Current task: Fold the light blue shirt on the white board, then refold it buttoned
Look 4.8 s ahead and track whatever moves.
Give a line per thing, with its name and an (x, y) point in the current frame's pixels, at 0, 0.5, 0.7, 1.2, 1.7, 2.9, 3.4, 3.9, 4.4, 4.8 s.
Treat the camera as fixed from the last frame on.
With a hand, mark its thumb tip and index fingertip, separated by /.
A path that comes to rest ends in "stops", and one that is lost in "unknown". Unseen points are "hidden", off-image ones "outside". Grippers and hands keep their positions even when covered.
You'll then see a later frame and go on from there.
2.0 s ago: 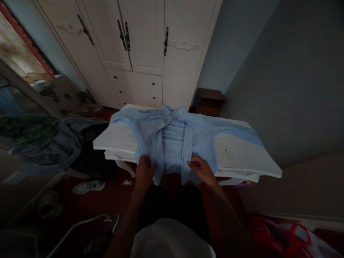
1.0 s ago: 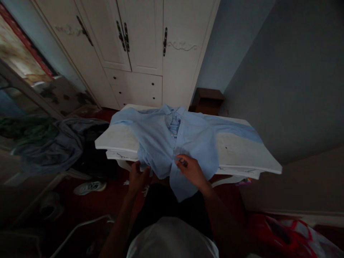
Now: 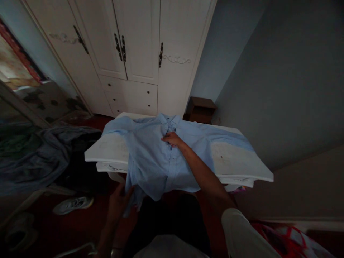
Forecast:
left hand: (135, 186)/(131, 188) (120, 184)/(123, 188) (129, 189)/(122, 187) (124, 192)/(125, 191) (120, 188)/(117, 188) unknown
right hand: (161, 140)/(165, 141) (170, 138)/(173, 140) (170, 127)/(170, 132) (166, 126)/(168, 124) (174, 119)/(173, 118) (170, 182)/(173, 180) (171, 178)/(173, 177) (172, 179)/(172, 177) (185, 185)/(182, 186) (185, 186)/(182, 189)

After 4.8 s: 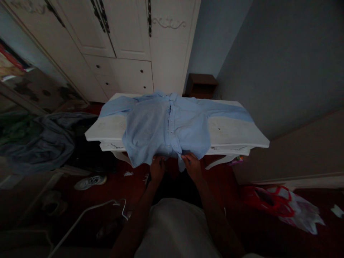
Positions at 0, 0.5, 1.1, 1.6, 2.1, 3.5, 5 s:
left hand: (162, 158)/(165, 157) (167, 150)/(166, 150) (159, 172)/(159, 175) (160, 168)/(160, 166) (166, 166)/(168, 157) (172, 163)/(172, 161) (172, 162)/(176, 157)
right hand: (183, 156)/(181, 159) (185, 157)/(186, 164) (188, 155)/(188, 161) (179, 159)/(180, 156) (179, 164)/(177, 162) (180, 160)/(179, 159) (177, 158)/(177, 156)

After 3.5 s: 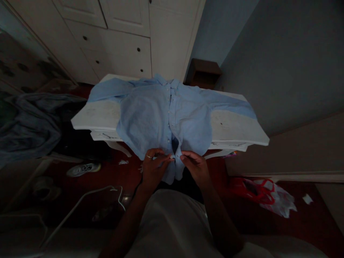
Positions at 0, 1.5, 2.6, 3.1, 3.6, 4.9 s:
light blue button-up shirt: (167, 119) (167, 114) (169, 111) stops
left hand: (172, 159)/(172, 157) (171, 158)/(176, 153) (175, 144)/(176, 135) (177, 146)/(179, 136) (171, 138)/(175, 142) (172, 145)/(178, 143)
right hand: (180, 157)/(178, 154) (177, 154)/(176, 152) (179, 139)/(178, 134) (180, 143)/(178, 133) (174, 147)/(169, 133) (178, 146)/(169, 137)

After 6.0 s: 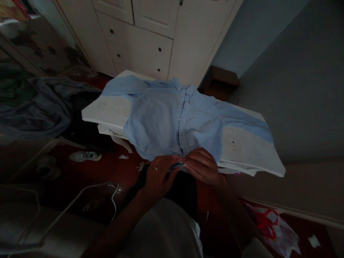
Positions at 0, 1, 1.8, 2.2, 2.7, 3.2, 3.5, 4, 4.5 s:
left hand: (180, 168)/(180, 158) (177, 167)/(182, 164) (178, 165)/(177, 161) (178, 169)/(183, 168) (179, 168)/(180, 170) (179, 165)/(177, 166) (178, 162)/(172, 161) (177, 162)/(171, 160) (179, 159)/(171, 155)
right hand: (186, 165)/(181, 163) (182, 165)/(186, 164) (185, 166)/(179, 163) (190, 163)/(182, 166) (191, 165)/(184, 166) (188, 164)/(184, 165) (187, 161)/(181, 156) (183, 166)/(183, 160) (183, 166)/(180, 162)

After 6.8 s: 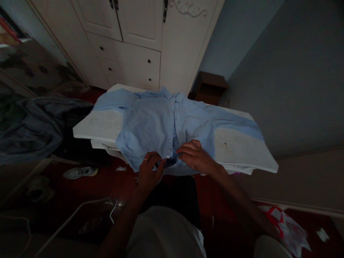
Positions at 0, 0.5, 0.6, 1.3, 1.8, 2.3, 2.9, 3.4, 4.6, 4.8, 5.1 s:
left hand: (165, 160)/(163, 162) (171, 163)/(173, 156) (170, 162)/(173, 156) (172, 160)/(178, 157) (171, 159)/(177, 158) (177, 167)/(177, 156) (171, 162)/(176, 154) (171, 161)/(175, 153) (170, 157)/(173, 157) stops
right hand: (180, 158)/(178, 161) (185, 162)/(182, 162) (186, 162)/(184, 163) (181, 160)/(178, 163) (179, 158)/(176, 160) (179, 157)/(176, 159) (177, 159)/(174, 151) (178, 157)/(175, 149) (178, 159)/(171, 158) stops

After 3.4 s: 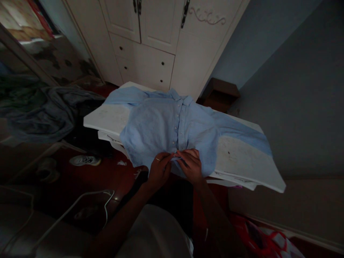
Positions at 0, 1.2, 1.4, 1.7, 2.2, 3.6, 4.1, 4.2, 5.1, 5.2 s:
right hand: (177, 159)/(175, 150) (177, 161)/(171, 159) (177, 161)/(172, 159) (176, 161)/(172, 160) (177, 160)/(173, 158) (180, 161)/(174, 160) (181, 159)/(175, 160) (181, 160)/(175, 162) (182, 159)/(179, 158) (181, 162)/(177, 160)

